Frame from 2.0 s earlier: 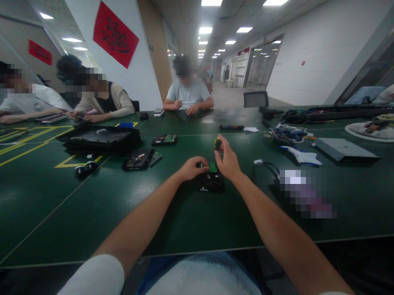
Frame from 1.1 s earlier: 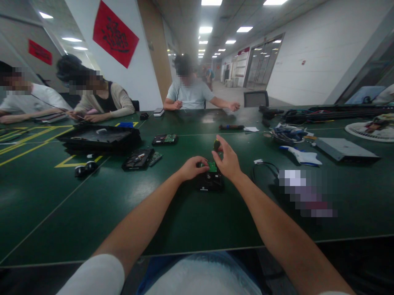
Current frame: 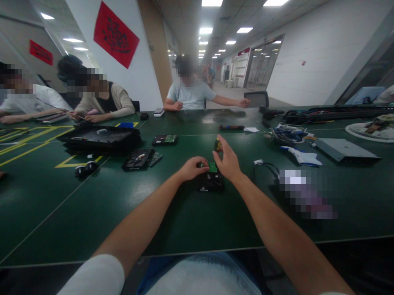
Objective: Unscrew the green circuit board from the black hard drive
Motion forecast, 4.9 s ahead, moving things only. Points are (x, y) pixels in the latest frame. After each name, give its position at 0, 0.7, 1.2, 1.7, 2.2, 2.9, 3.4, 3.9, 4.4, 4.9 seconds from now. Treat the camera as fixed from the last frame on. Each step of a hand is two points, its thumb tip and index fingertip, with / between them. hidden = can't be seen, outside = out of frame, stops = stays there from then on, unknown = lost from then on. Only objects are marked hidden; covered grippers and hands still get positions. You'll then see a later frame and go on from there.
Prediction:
yellow and black screwdriver: (218, 147) (218, 147) (220, 148) (223, 146) (231, 149) hidden hidden hidden hidden (231, 165)
left hand: (208, 169)/(208, 166) (208, 169)/(208, 167) (208, 169)/(208, 167) (208, 169)/(208, 167) (208, 169)/(208, 167) (202, 156)/(202, 158) (201, 155)/(202, 158) (201, 156)/(202, 158) (217, 167)/(204, 158) (219, 186)/(203, 159)
right hand: (215, 153)/(219, 135) (217, 152)/(221, 134) (216, 152)/(221, 135) (220, 150)/(225, 133) (227, 149)/(230, 139) (224, 157)/(221, 151) (219, 153)/(220, 151) (221, 152)/(221, 153) (222, 153)/(223, 154) (229, 152)/(226, 151)

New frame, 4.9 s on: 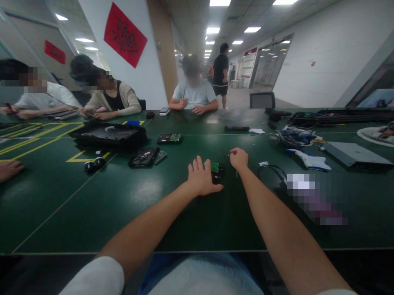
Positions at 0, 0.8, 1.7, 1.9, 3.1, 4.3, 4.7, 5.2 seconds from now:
black hard drive with green circuit board: (209, 171) (197, 160) (204, 158) (204, 158) (212, 164) (212, 166) stops
yellow and black screwdriver: (235, 166) (238, 167) hidden hidden hidden hidden hidden (222, 164)
left hand: (223, 187)/(208, 159) (190, 163)/(191, 161) (209, 164)/(203, 154) (213, 168)/(204, 154) (211, 178)/(209, 159) (207, 181)/(211, 162) (211, 181)/(212, 163) (212, 180)/(213, 164)
right hand: (233, 153)/(231, 152) (231, 155)/(229, 153) (231, 154)/(230, 155) (230, 154)/(230, 155) (230, 160)/(229, 162) (227, 161)/(227, 163) (228, 160)/(228, 162) (217, 163)/(217, 165)

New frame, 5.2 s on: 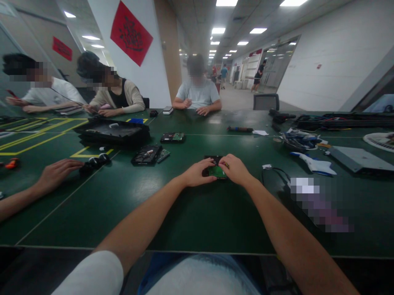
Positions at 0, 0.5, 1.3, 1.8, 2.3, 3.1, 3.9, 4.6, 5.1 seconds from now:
yellow and black screwdriver: (225, 165) hidden hidden hidden (238, 149) (242, 151) (237, 146) (229, 149) (229, 149)
right hand: (221, 163)/(221, 165) (218, 165)/(218, 166) (218, 166)/(218, 167) (231, 157)/(227, 152) (235, 148)/(235, 142) (232, 149)/(239, 145) (234, 150)/(240, 136) (226, 153)/(233, 139) (226, 153)/(232, 139)

